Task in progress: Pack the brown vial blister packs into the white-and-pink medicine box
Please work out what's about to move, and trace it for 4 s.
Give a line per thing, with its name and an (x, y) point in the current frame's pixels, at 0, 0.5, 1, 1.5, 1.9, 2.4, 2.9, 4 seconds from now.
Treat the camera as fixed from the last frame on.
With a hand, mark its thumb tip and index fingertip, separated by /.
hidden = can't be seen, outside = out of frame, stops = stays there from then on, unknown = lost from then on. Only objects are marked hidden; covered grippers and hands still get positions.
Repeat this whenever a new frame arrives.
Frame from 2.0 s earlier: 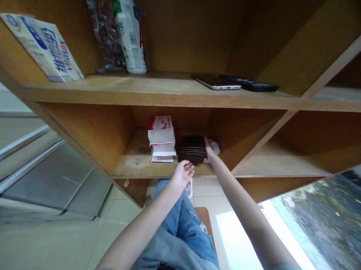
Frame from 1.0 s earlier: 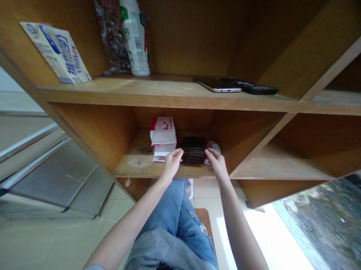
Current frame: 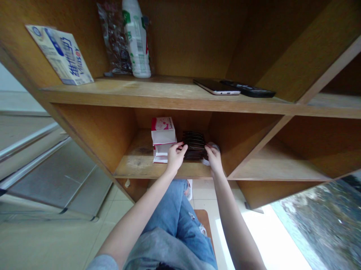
stack of brown vial blister packs: (194, 143) (193, 145) (193, 146) (193, 145) (193, 146) (193, 145) (193, 146) (180, 154)
left hand: (188, 146)/(186, 142) (186, 148)/(185, 148) (182, 146)/(182, 153) (180, 148)/(182, 154) (182, 150)/(183, 154) (181, 149)/(183, 152) (182, 149)/(181, 152) (171, 164)/(167, 161)
right hand: (205, 145)/(203, 145) (204, 145)/(203, 146) (204, 145)/(203, 147) (205, 147)/(204, 146) (205, 147)/(204, 147) (205, 147)/(204, 148) (204, 146)/(203, 147) (191, 162)/(190, 151)

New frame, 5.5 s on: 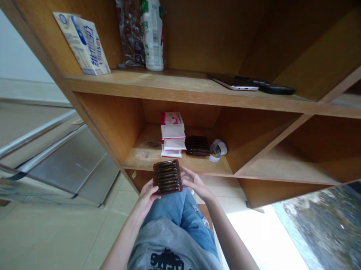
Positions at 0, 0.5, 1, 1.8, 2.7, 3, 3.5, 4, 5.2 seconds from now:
stack of brown vial blister packs: (168, 177) (170, 172) (170, 174) (184, 168) (180, 163) (179, 163) (183, 161) (183, 162) (199, 160)
folded white paper leaflet: (214, 158) (214, 158) (214, 158) (214, 158) (214, 158) (212, 167) (189, 177) (188, 175) hidden
left hand: (161, 187)/(160, 179) (165, 181)/(164, 175) (171, 184)/(164, 170) (181, 180)/(179, 163) (174, 161)/(178, 164) (174, 161)/(177, 163) (182, 164)/(179, 160) (182, 165)/(179, 160) (164, 135)/(160, 136)
right hand: (183, 181)/(180, 166) (182, 164)/(179, 159) (179, 179)/(183, 159) (191, 178)/(191, 166) (216, 160)/(216, 160) (217, 176)/(219, 182) (190, 182)/(189, 183) (191, 178)/(193, 172) (206, 165)/(195, 164)

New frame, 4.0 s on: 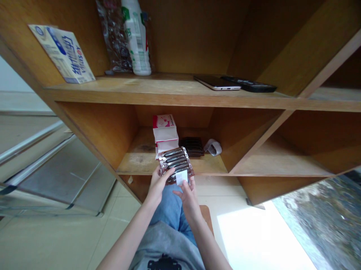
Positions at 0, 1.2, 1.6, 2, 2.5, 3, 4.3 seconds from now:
stack of brown vial blister packs: (176, 164) (192, 161) (196, 162) (186, 161) (188, 168) (196, 176) (205, 141)
folded white paper leaflet: (182, 177) hidden hidden (187, 171) (190, 182) hidden (208, 156)
left hand: (174, 168)/(172, 163) (155, 139)/(151, 140) (157, 139)/(151, 136) (178, 161)/(171, 150) (185, 175)/(177, 161) (188, 192)/(183, 189) (205, 137)/(197, 130)
right hand: (184, 180)/(187, 174) (199, 166)/(188, 165) (202, 166)/(188, 165) (190, 169)/(194, 159) (189, 181)/(190, 168) (194, 192)/(197, 175) (209, 154)/(208, 148)

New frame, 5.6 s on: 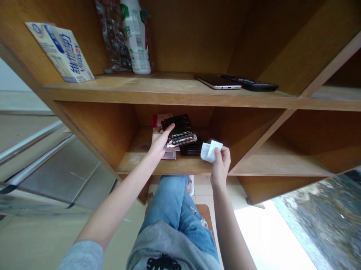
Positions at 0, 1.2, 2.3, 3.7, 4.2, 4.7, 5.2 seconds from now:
stack of brown vial blister packs: (179, 130) (184, 154) (184, 160) (171, 167) (175, 163) (176, 161) (168, 166)
white-and-pink medicine box: (160, 124) (160, 124) (166, 130) (163, 135) (161, 136) (161, 138) (157, 136)
folded white paper leaflet: (211, 151) (188, 165) (189, 167) (179, 172) (180, 169) (181, 166) (176, 172)
left hand: (175, 123)/(171, 124) (183, 157)/(173, 147) (159, 146)/(156, 138) (162, 162)/(164, 158) (161, 162)/(160, 152) (164, 163)/(154, 159) (166, 162)/(161, 151)
right hand: (216, 148)/(215, 149) (186, 162)/(188, 156) (189, 161)/(191, 154) (179, 162)/(181, 153) (181, 161)/(185, 152) (182, 159)/(185, 151) (176, 163)/(180, 152)

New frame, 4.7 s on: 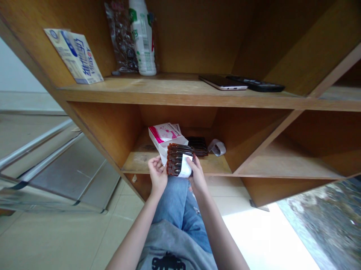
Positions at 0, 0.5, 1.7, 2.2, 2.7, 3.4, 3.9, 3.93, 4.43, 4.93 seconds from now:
stack of brown vial blister packs: (180, 160) (173, 166) (177, 173) (177, 185) (181, 185) (186, 170) (184, 165) (184, 164) (182, 165) (180, 170)
folded white paper leaflet: (186, 166) (180, 172) (182, 182) (189, 188) (192, 189) (195, 172) (196, 169) (195, 169) (190, 166) (187, 170)
left hand: (168, 163)/(159, 158) (171, 161)/(165, 150) (158, 154)/(162, 152) (160, 159)/(161, 147) (162, 160)/(156, 143) (169, 157)/(163, 139) (168, 154)/(160, 138) (168, 154)/(160, 139) (171, 159)/(165, 142) (161, 150)/(159, 142)
right hand: (187, 159)/(189, 151) (181, 163)/(184, 152) (182, 175)/(187, 157) (186, 181)/(184, 159) (188, 182)/(185, 159) (191, 165)/(188, 148) (192, 160)/(188, 152) (192, 159)/(188, 152) (188, 158)/(193, 149) (185, 162)/(188, 150)

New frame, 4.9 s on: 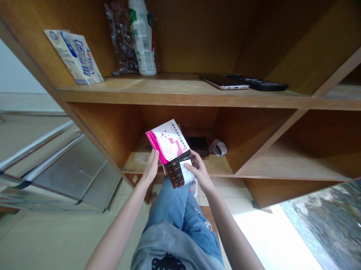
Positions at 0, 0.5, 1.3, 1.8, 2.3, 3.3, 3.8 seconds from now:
stack of brown vial blister packs: (180, 170) (182, 169) (178, 163) (180, 165) (174, 165) hidden hidden
white-and-pink medicine box: (168, 142) (173, 146) (167, 147) (172, 150) (168, 151) (174, 152) (174, 152)
folded white paper leaflet: (187, 171) (187, 168) (181, 161) (182, 163) (178, 166) (184, 167) hidden
left hand: (160, 150)/(159, 142) (166, 153)/(170, 149) (161, 154)/(166, 151) (165, 156)/(170, 153) (161, 155)/(167, 152) (167, 158)/(171, 155) (169, 159)/(171, 156)
right hand: (185, 163)/(188, 151) (185, 159)/(199, 148) (182, 165)/(189, 149) (183, 165)/(195, 152) (183, 173)/(188, 156) (185, 171)/(192, 157) (186, 167)/(191, 158)

